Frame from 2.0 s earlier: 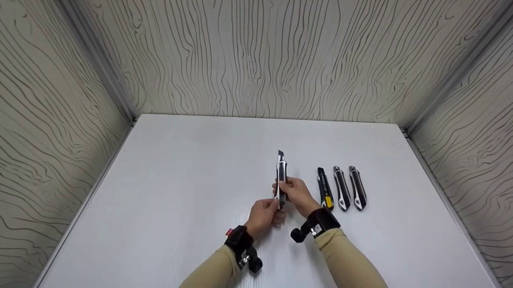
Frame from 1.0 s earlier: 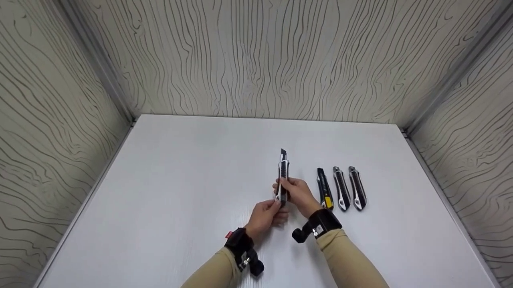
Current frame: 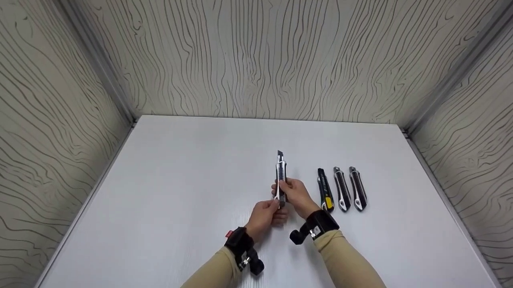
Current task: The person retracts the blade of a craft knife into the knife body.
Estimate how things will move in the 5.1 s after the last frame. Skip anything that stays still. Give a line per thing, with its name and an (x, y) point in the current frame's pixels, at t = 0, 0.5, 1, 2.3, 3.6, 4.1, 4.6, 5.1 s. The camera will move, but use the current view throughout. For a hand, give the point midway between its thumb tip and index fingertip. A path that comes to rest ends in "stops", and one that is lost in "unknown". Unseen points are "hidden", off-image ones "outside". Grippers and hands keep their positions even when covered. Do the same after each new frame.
silver and black craft knife: (281, 181) (281, 181) (280, 181) (280, 179) (278, 180) (280, 182) (286, 185) (297, 189)
left hand: (289, 211) (288, 211) (287, 210) (286, 208) (286, 210) (287, 212) (294, 217) (298, 221)
right hand: (284, 188) (284, 189) (283, 190) (283, 191) (282, 193) (284, 195) (291, 198) (301, 201)

